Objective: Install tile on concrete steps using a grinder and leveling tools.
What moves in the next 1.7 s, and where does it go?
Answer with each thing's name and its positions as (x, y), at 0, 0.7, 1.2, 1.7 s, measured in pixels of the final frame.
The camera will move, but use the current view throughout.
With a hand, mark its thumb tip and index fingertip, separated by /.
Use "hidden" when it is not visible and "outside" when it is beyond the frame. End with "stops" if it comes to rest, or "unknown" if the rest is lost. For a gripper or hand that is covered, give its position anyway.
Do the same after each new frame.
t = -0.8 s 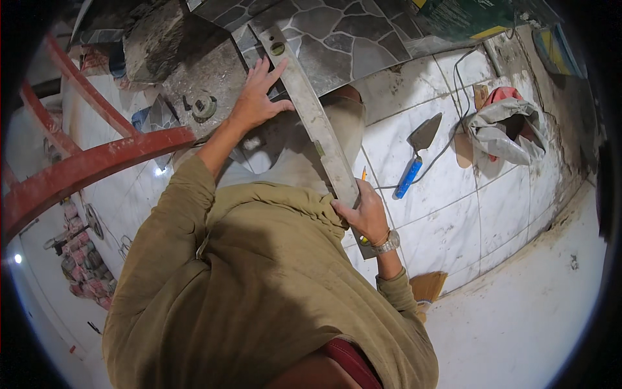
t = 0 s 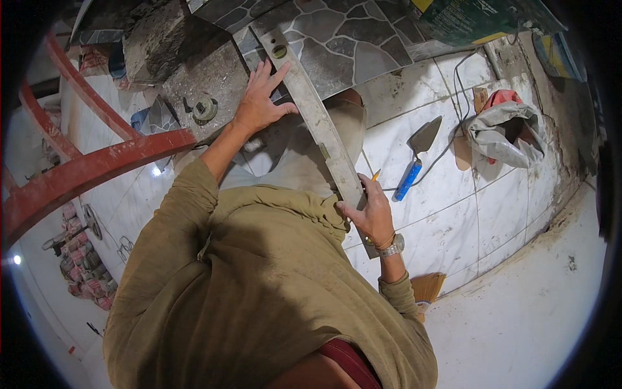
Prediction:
yellow pencil: (375, 177) (373, 174) (338, 102) (320, 87)
right hand: (342, 203)/(362, 175) (353, 183)/(359, 171) (345, 106)/(345, 98) (327, 96)/(322, 85)

